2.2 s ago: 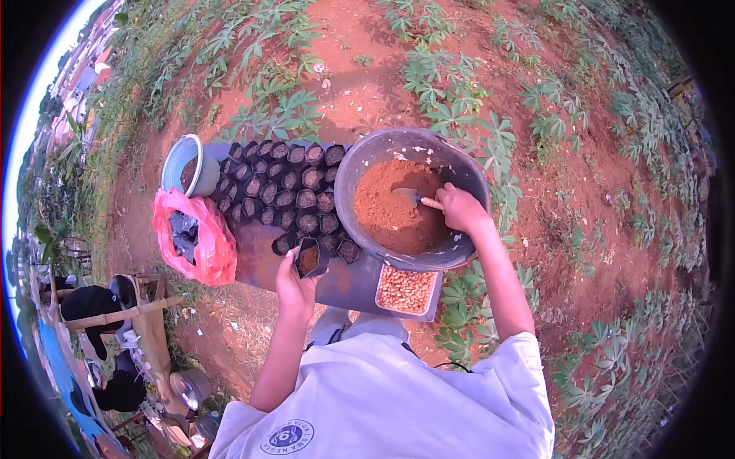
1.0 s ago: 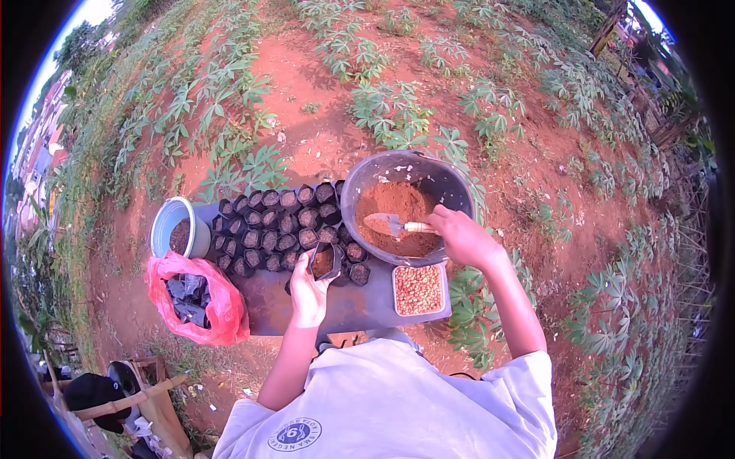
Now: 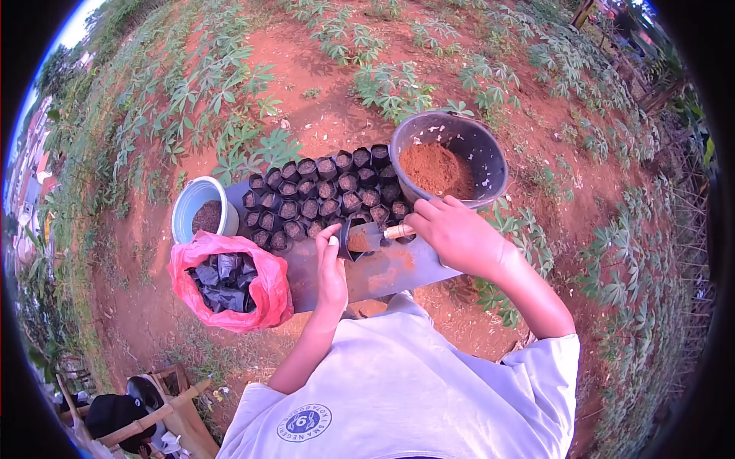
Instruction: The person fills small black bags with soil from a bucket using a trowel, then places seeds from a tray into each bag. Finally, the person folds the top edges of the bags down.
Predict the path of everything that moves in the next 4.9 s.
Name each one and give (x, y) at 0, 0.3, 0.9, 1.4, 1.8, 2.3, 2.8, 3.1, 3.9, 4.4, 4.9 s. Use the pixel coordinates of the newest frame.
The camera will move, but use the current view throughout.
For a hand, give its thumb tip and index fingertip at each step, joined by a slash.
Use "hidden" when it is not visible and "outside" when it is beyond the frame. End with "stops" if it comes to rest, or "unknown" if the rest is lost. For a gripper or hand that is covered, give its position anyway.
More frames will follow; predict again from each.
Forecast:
small trowel with wooden handle: (381, 235) (398, 229) (446, 187) (486, 169) (502, 160) (486, 150) (474, 161) (467, 167) (439, 163) (455, 154) (440, 142)
small black planting bag: (355, 239) (375, 233) (409, 207) (438, 194) (438, 196) (420, 188) (405, 186) (398, 185) (396, 184) (398, 192) (418, 195)
left hand: (332, 239)/(340, 226) (352, 228)/(365, 218) (391, 199)/(401, 194) (423, 187)/(427, 183) (423, 191)/(426, 188) (404, 185)/(407, 181) (387, 182)/(394, 177) (379, 181)/(388, 177) (377, 180)/(387, 174) (379, 188)/(387, 182) (400, 190)/(406, 185)
right hand: (433, 234)/(422, 225) (443, 229)/(426, 210) (460, 191)/(457, 173) (500, 174)/(497, 163) (519, 160)/(517, 155) (495, 156)/(488, 146) (481, 166)/(475, 160) (475, 169)/(472, 167) (453, 168)/(451, 164) (470, 157)/(466, 154) (456, 148)/(449, 141)

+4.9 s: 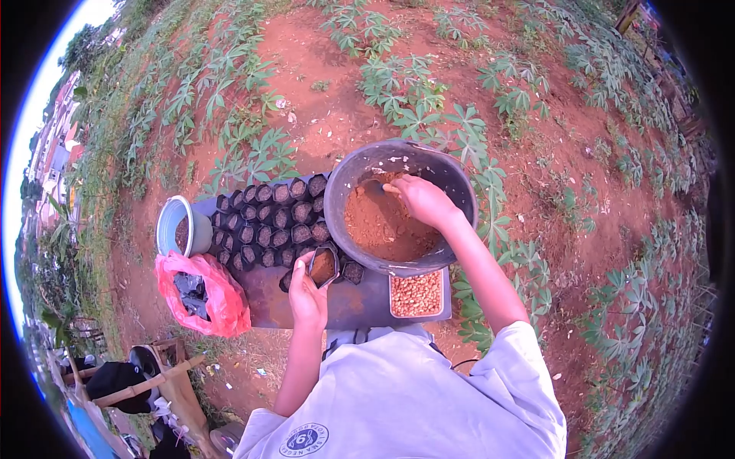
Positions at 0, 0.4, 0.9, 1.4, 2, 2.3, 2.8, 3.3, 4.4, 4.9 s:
small trowel with wooden handle: (384, 187) (391, 189) (434, 229) (423, 211) (422, 204) (417, 197) (397, 202) (403, 205) (396, 205) (379, 205)
small black planting bag: (323, 266) (313, 278) (341, 264) (325, 268) (327, 263) (317, 260) (312, 255) (307, 250) (325, 265) (322, 263)
left hand: (298, 262)/(313, 252) (291, 276)/(303, 265) (317, 258)/(331, 250) (302, 265)/(314, 255) (303, 258)/(317, 249) (292, 253)/(307, 245) unknown
right hand: (404, 196)/(397, 186) (413, 196)/(404, 188) (448, 232)/(451, 228) (440, 216)/(442, 211) (435, 206)/(440, 204) (436, 201)/(437, 196) (416, 204)/(418, 199) (427, 206)/(423, 199) (414, 198)/(415, 197) (400, 200)/(397, 197)

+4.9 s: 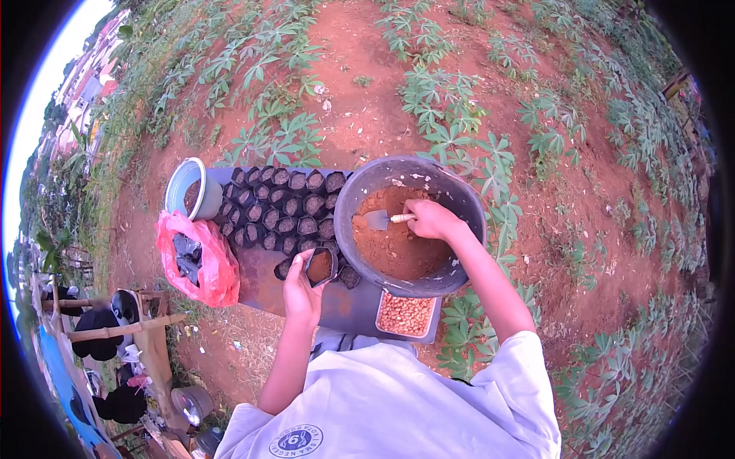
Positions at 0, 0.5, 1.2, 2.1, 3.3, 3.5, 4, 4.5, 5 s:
small trowel with wooden handle: (390, 219) (388, 223) (294, 291) (192, 333) (284, 305) (308, 296) (395, 239) (416, 213) (417, 224)
small black planting bag: (320, 265) (307, 275) (279, 287) (227, 312) (303, 290) (320, 284) (328, 272) (307, 258) (301, 237)
left hand: (297, 258)/(311, 250) (286, 268)/(299, 260) (257, 280)/(272, 270) (210, 304)/(222, 299) (287, 273)/(305, 272) (303, 266)/(321, 267) (309, 259)/(325, 255) (288, 244)/(305, 240) (283, 223)/(300, 220)
right hand: (412, 219)/(411, 215) (412, 223)/(409, 218) (322, 301)/(325, 290) (207, 354)/(204, 342) (311, 335)/(308, 321) (338, 324)/(332, 307) (441, 254)/(423, 232) (443, 225)/(433, 206) (437, 241)/(433, 228)

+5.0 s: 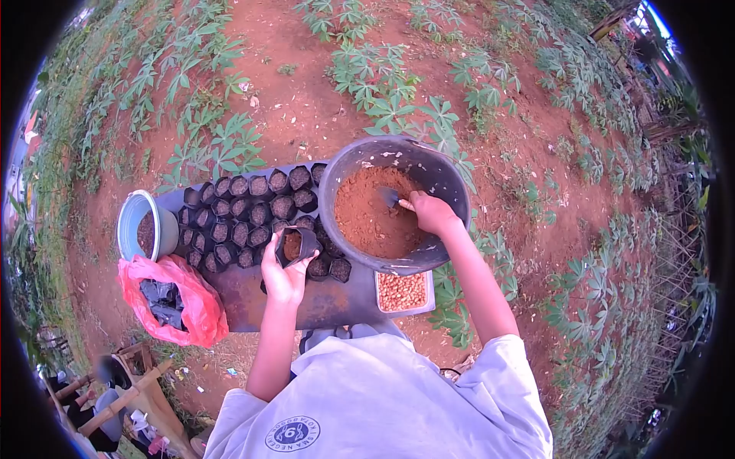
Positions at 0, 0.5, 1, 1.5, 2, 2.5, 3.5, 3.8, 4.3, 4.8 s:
small trowel with wooden handle: (399, 201) (404, 204) (402, 213) (403, 216) (398, 248) (316, 368) (261, 435) (298, 411) (434, 250) (424, 211)
small black planting bag: (296, 246) (276, 248) (296, 258) (322, 270) (331, 294) (280, 344) (253, 385) (271, 363) (305, 315) (324, 297)
left hand: (273, 236)/(290, 227) (254, 239)/(270, 232) (273, 250)/(287, 242) (300, 262)/(315, 255) (309, 287)/(319, 279) (259, 343)/(269, 330) (234, 381)/(244, 372) (250, 358)/(262, 351) (283, 309)/(297, 300) (301, 293)/(312, 282)
right hand: (422, 213)/(415, 201) (430, 215)/(424, 202) (428, 224)/(422, 216) (435, 222)/(424, 215) (446, 254)/(428, 239) (370, 377)/(345, 361) (298, 448)/(284, 439) (344, 424)/(329, 414) (466, 259)/(458, 246) (439, 212)/(432, 204)

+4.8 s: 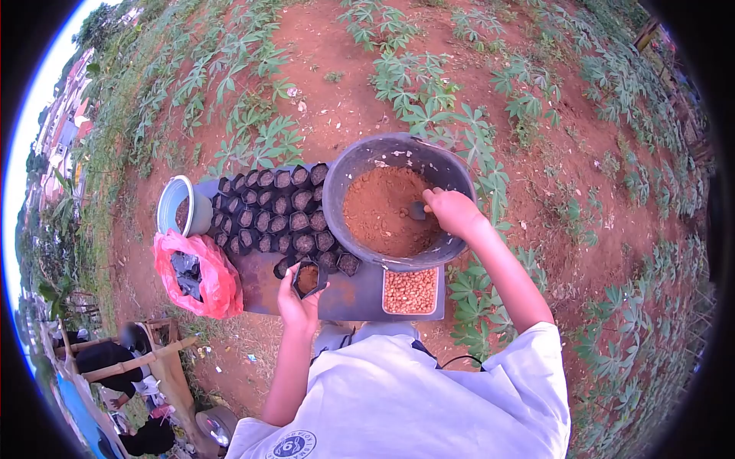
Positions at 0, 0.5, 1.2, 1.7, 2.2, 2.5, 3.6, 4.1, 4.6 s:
small trowel with wooden handle: (425, 209) (421, 204) (409, 198) (396, 198) (392, 200) (391, 202) (388, 205) (308, 292) (214, 361)
small black planting bag: (309, 278) (318, 266) (323, 257) (313, 264) (304, 275) (307, 268) (285, 285) (264, 302) (223, 344)
left hand: (287, 270)/(301, 263) (296, 257)/(309, 250) (300, 248)/(314, 241) (292, 257)/(305, 250) (282, 270)/(293, 261) (284, 263)/(297, 255) (264, 280)/(278, 271) (241, 298)/(256, 287) (208, 343)/(215, 331)
right hand: (441, 211)/(434, 202) (442, 202)/(435, 197) (432, 197)/(426, 189) (423, 194)/(415, 187) (418, 198)/(410, 191) (417, 198)/(408, 191) (417, 207)/(408, 198) (347, 295)/(328, 286) (229, 368)/(221, 358)

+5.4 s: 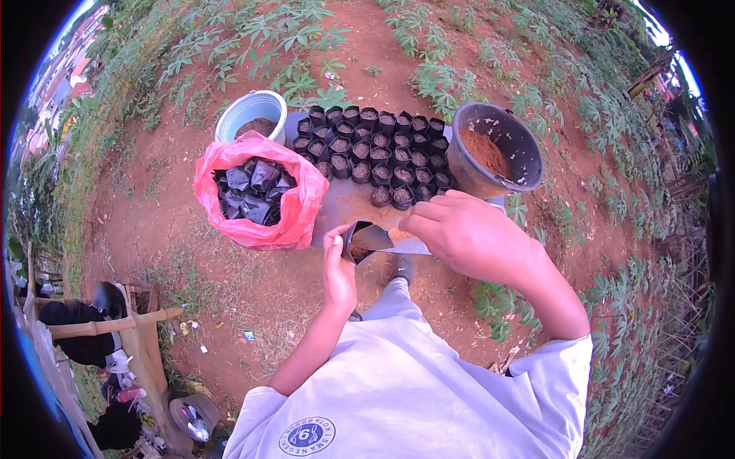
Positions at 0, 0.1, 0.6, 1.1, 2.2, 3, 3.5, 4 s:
small trowel with wooden handle: (389, 235) (395, 233) (454, 187) (508, 156) (497, 128) (490, 124) (485, 128) (483, 136)
small black planting bag: (362, 243) (367, 241) (413, 212) (466, 182) (464, 151) (452, 153) (448, 157) (447, 162)
left hand: (336, 237)/(347, 227) (343, 236)/(352, 227) (395, 201)/(401, 195) (452, 168)/(458, 167) (452, 142)/(456, 142) (438, 144)/(443, 143) (434, 148)/(439, 146) (434, 153)/(439, 151)
right hand: (432, 244)/(419, 232) (435, 244)/(416, 228) (483, 204)/(477, 194) (528, 173)/(519, 162) (510, 133)/(506, 128) (504, 129)/(499, 124) (500, 133)/(496, 126) (499, 142)/(495, 135)

